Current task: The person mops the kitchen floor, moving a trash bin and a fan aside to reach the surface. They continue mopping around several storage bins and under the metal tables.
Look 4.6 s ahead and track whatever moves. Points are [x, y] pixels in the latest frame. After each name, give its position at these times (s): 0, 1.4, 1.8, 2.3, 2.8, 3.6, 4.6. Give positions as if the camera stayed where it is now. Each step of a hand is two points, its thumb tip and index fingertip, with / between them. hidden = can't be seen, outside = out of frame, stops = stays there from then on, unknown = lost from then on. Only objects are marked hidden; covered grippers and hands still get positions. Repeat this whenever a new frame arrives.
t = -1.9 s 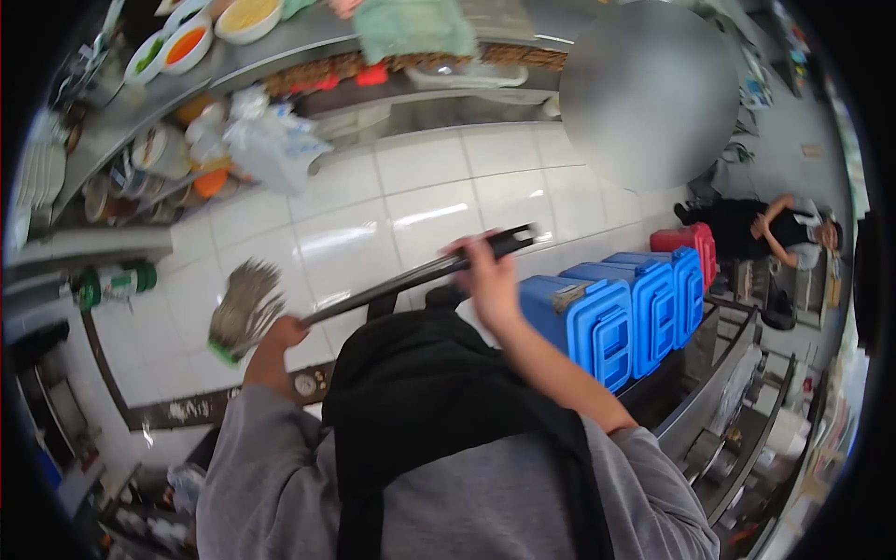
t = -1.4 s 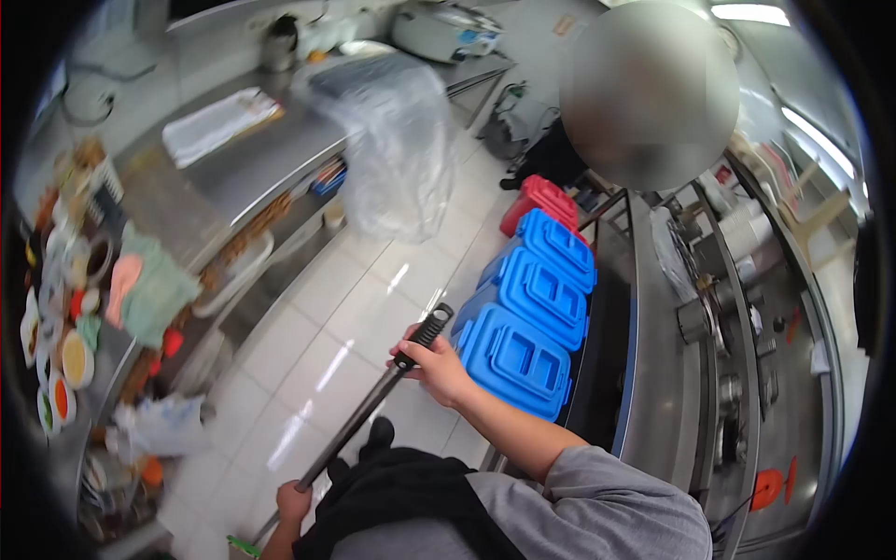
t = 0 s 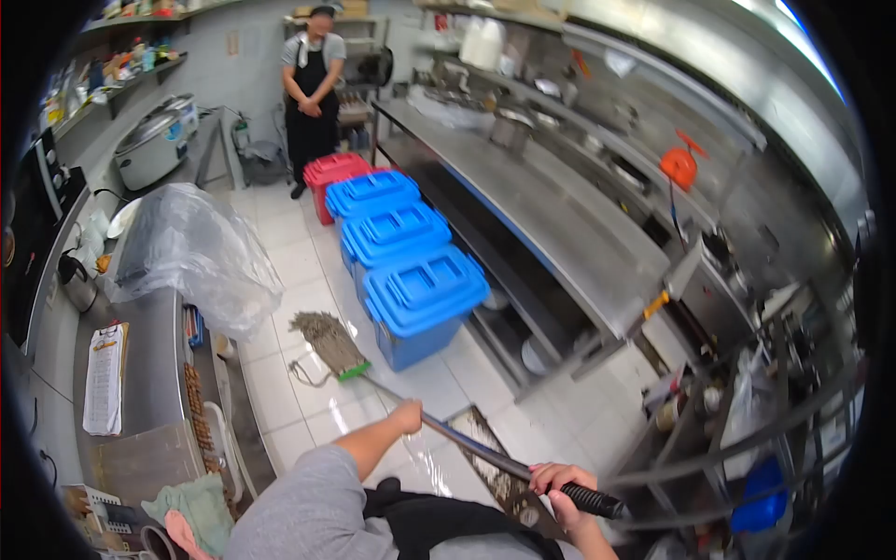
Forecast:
string mop with green clamp and metal handle: [437, 426] outside outside [654, 544] [633, 529] [646, 495] [696, 481]
left hand: [418, 415]/[419, 408] [403, 501]/[402, 486] [415, 546]/[414, 531] [408, 484]/[409, 474] [444, 486]/[448, 479] [621, 523]/[631, 495] [639, 453]/[669, 432]

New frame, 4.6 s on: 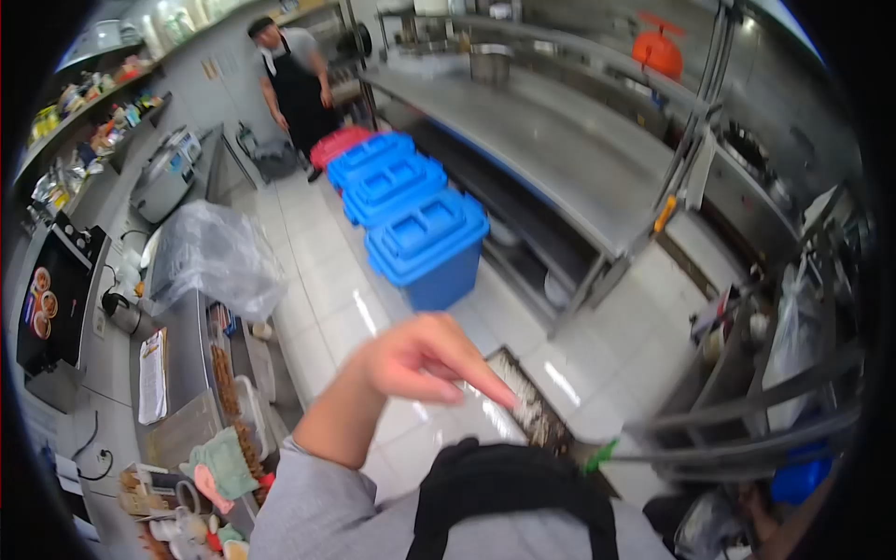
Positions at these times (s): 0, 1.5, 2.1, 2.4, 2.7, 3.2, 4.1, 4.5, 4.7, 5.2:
string mop with green clamp and metal handle: [658, 459] [544, 393] [554, 395] [553, 395] [555, 352] [607, 401] [638, 430] [645, 414] stops
left hand: [457, 400]/[516, 377] [275, 359]/[320, 379] [182, 367]/[244, 354] [135, 468]/[178, 394] [382, 365]/[392, 332] [610, 424]/[619, 402] [625, 441]/[622, 438] [640, 448]/[633, 439] [636, 443]/[636, 436] [642, 439]/[640, 431]

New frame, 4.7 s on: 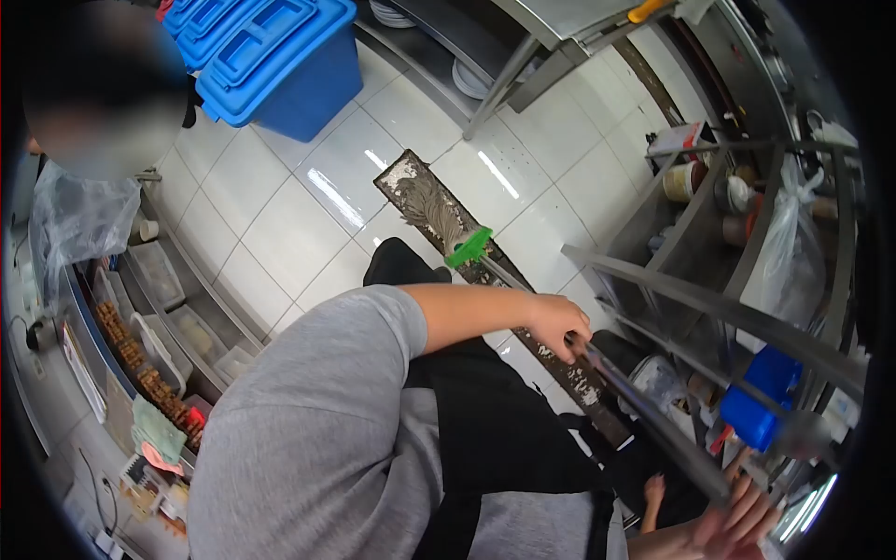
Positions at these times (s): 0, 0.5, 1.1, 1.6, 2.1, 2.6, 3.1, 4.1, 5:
string mop with green clamp and metal handle: [585, 349] [590, 345] [589, 350] [548, 334] [586, 290] [616, 204] [630, 351] [652, 382] [672, 360]
left hand: [571, 360]/[573, 344] [580, 357]/[579, 343] [585, 350]/[584, 343] [549, 347]/[544, 333] [427, 234]/[425, 213] [333, 141]/[328, 132] [355, 252]/[352, 237] [407, 160]/[410, 163] [515, 153]/[516, 156]

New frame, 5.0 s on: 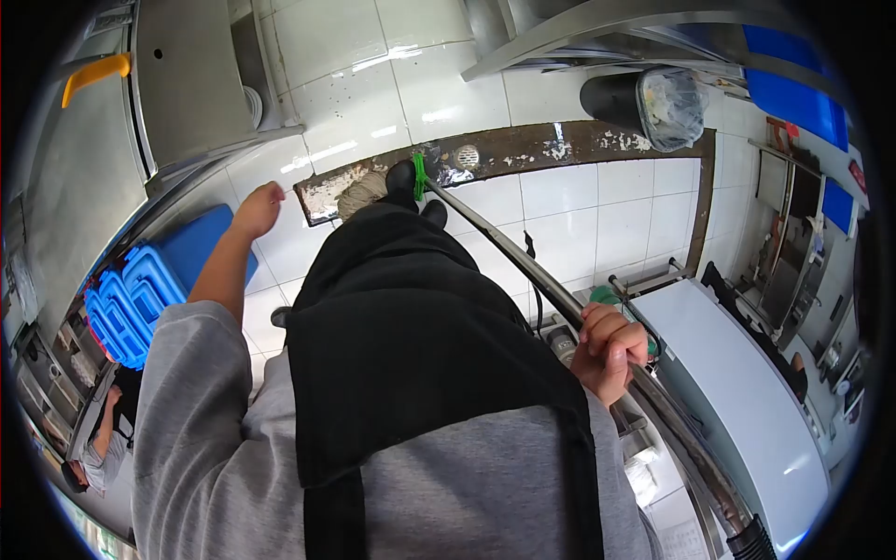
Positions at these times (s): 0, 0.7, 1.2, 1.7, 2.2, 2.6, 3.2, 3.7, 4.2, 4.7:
string mop with green clamp and metal handle: [529, 266] [506, 307] [520, 232] [534, 273] [542, 307] [528, 292] [465, 296] [478, 327] [444, 340] [400, 352]
left hand: [274, 198]/[279, 193] [279, 278]/[283, 273] [267, 201]/[273, 197] [395, 255]/[403, 241] [543, 302]/[528, 293] [549, 263]/[526, 270] [450, 247]/[447, 222] [246, 238]/[232, 217] [274, 252]/[262, 229] [246, 237]/[248, 214]
right hand: [615, 347]/[610, 349] [601, 371]/[596, 372] [700, 301]/[675, 300] [687, 349]/[660, 365] [672, 451]/[670, 439] [725, 408]/[694, 422] [550, 426]/[561, 407] [566, 435]/[573, 415] [522, 446]/[541, 431] [448, 475]/[473, 460]

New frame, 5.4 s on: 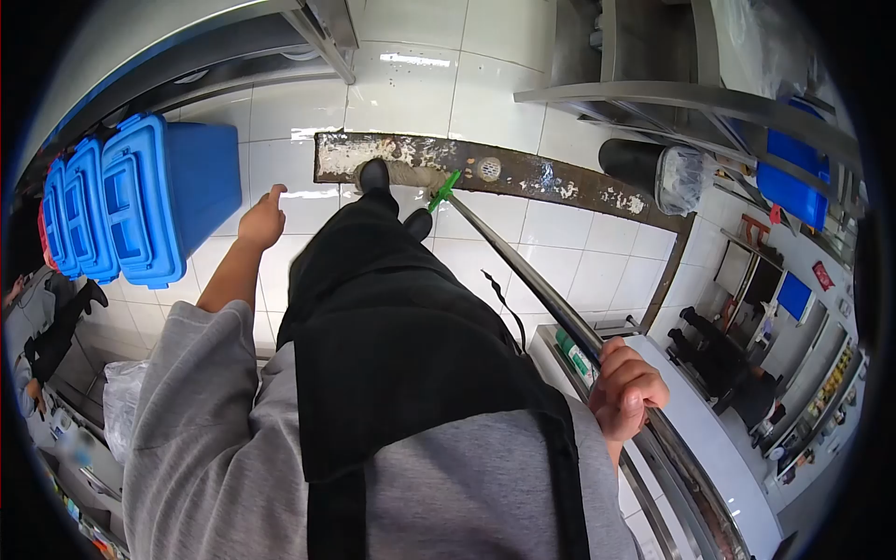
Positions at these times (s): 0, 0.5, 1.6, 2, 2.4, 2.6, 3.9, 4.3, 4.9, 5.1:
string mop with green clamp and metal handle: [532, 277] [530, 197] [475, 180] [462, 268] [530, 302] [527, 271] [620, 290] [629, 337] [648, 315] [651, 313]
left hand: [277, 210]/[281, 188] [245, 201]/[258, 182] [221, 216]/[227, 195] [231, 242]/[229, 221] [255, 279]/[251, 256] [240, 238]/[237, 215] [332, 113]/[349, 98] [341, 144]/[358, 132] [397, 112]/[413, 107] [400, 104]/[415, 100]
right hand: [631, 394]/[621, 396] [666, 308]/[648, 326] [631, 256]/[624, 289] [588, 375]/[591, 378] [654, 373]/[636, 380] [637, 368]/[626, 371] [637, 399]/[643, 399] [635, 415]/[639, 419] [652, 400]/[655, 402] [657, 398]/[658, 400]

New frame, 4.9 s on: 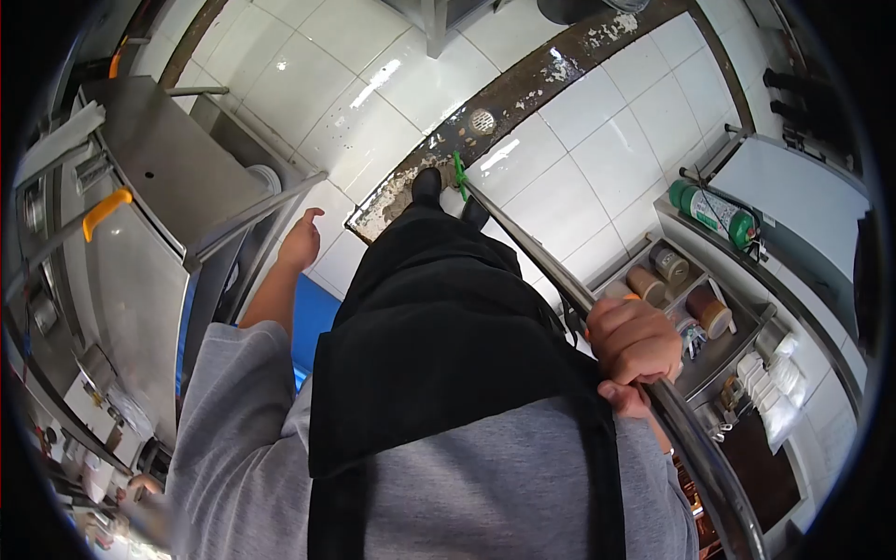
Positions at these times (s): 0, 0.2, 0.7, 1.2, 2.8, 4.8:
string mop with green clamp and metal handle: [546, 262] [544, 259] [603, 318] [584, 220] [371, 511] [394, 550]
left hand: [313, 227]/[319, 209] [309, 220]/[316, 203] [327, 267]/[334, 249] [343, 202]/[351, 187] [374, 475]/[369, 476] [385, 504]/[380, 507]
right hand: [602, 386]/[632, 372] [597, 388]/[629, 373] [632, 387]/[656, 376] [632, 306]/[659, 304] unknown

